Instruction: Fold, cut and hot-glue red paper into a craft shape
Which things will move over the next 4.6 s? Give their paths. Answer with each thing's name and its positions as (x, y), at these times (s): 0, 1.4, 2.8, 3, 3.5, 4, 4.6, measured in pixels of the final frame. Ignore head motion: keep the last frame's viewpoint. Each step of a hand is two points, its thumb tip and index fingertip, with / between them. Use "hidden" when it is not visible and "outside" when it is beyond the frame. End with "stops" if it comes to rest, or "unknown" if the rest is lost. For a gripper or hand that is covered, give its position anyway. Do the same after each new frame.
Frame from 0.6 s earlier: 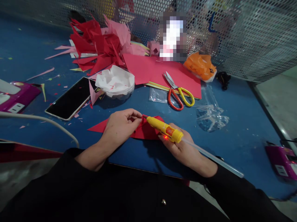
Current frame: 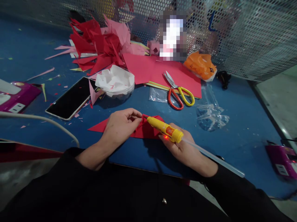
yellow hot glue gun: (168, 130) (179, 121) (177, 121) (185, 118) (226, 110) (224, 114) (224, 114)
left hand: (141, 119)/(142, 119) (141, 121)/(145, 119) (153, 139)/(150, 122) (152, 138)/(150, 122) (151, 136)/(151, 122) (150, 136)/(151, 123) (144, 138)/(147, 125)
right hand: (161, 135)/(165, 139) (170, 126)/(163, 123) (168, 126)/(162, 120) (177, 122)/(174, 129) (221, 115)/(227, 116) (238, 146)/(251, 130) (140, 143)/(147, 122)

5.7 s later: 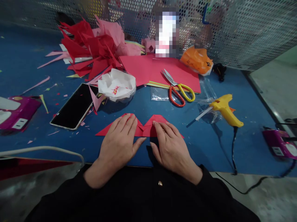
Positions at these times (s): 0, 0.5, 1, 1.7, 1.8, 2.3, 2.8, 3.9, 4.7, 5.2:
left hand: (145, 137)/(137, 119) (150, 145)/(147, 127) (148, 144)/(147, 125) (148, 142)/(147, 126) (147, 142)/(147, 126) (147, 142)/(147, 125) (146, 141)/(147, 125) (144, 140)/(142, 124) (145, 142)/(143, 127) (139, 136)/(141, 125)
right hand: (151, 142)/(153, 123) (157, 139)/(156, 121) (151, 142)/(152, 125) (151, 137)/(160, 116) (149, 139)/(157, 118) (155, 133)/(169, 116) (144, 147)/(153, 119) (144, 147)/(152, 125) (149, 140)/(151, 125) (152, 135)/(151, 131)

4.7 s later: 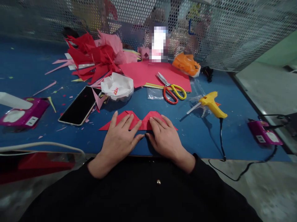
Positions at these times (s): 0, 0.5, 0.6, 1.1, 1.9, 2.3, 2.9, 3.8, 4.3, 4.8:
folded red paper with two pointed wings: (142, 125) (142, 125) (142, 124) (151, 128) (153, 129) (153, 128) (154, 128) (155, 129) stops
left hand: (143, 134)/(141, 121) (138, 129)/(139, 120) (140, 129)/(141, 122) (149, 133)/(152, 130) (151, 133)/(153, 133) (151, 131)/(152, 133) (151, 130)/(151, 132) (154, 131)/(155, 132) (159, 133)/(162, 132) (162, 136)/(163, 132)
right hand: (147, 132)/(148, 120) (149, 128)/(148, 124) (147, 126)/(147, 127) (160, 130)/(157, 132) (157, 131)/(156, 133) (157, 130)/(159, 132) (158, 129)/(160, 132) (163, 128)/(165, 132) (164, 128)/(166, 133) (168, 129)/(170, 132)

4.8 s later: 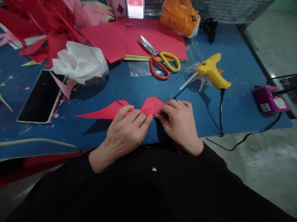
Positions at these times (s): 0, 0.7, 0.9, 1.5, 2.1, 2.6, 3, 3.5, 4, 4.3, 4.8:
left hand: (149, 122)/(151, 117) (155, 129)/(155, 115) (156, 130)/(155, 115) (154, 129)/(154, 116) (155, 129)/(155, 116) (162, 132)/(162, 114) (162, 133)/(163, 113) (162, 133)/(163, 113) (161, 133)/(162, 114) (161, 133)/(161, 114) (152, 136)/(154, 121)
right hand: (157, 112)/(160, 116) (163, 111)/(166, 114) (164, 110)/(166, 114) (173, 110)/(177, 112) (170, 110)/(170, 112) (167, 110)/(168, 113) (166, 110)/(169, 113) (172, 110)/(173, 111) (181, 116)/(179, 102) (166, 130)/(166, 113) (152, 136)/(151, 117)

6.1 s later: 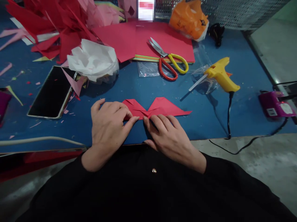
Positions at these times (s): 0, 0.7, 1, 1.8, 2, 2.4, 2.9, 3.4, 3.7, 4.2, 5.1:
left hand: (137, 114)/(132, 120) (125, 115)/(121, 121) (125, 115)/(120, 121) (126, 116)/(120, 121) (126, 117)/(118, 121) (115, 116)/(109, 120) (107, 116)/(101, 121) (90, 120)/(91, 122) (115, 141)/(113, 123) (131, 142)/(130, 124) (142, 140)/(143, 122)
right hand: (144, 141)/(144, 118) (141, 140)/(141, 117) (141, 140)/(140, 118) (133, 139)/(131, 120) (131, 139)/(128, 120) (126, 140)/(122, 120) (123, 143)/(119, 120) (116, 141)/(109, 120) (116, 145)/(114, 121) (131, 146)/(130, 125) (172, 133)/(170, 118)

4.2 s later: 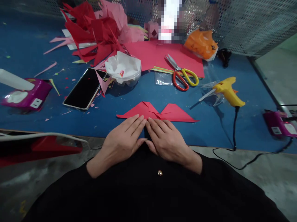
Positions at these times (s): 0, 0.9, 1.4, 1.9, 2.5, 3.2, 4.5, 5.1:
left hand: (144, 138)/(145, 122) (154, 138)/(157, 121) (151, 136)/(154, 120) (118, 129)/(120, 115) (156, 120)/(159, 117) (157, 116)/(159, 117) (155, 113)/(154, 116) (155, 114)/(156, 115)
right hand: (144, 141)/(145, 123) (181, 135)/(180, 121) (193, 133)/(191, 121) (192, 132)/(190, 121) (174, 121)/(169, 118) (166, 117)/(163, 119) (163, 114)/(163, 116) (164, 114)/(164, 116)

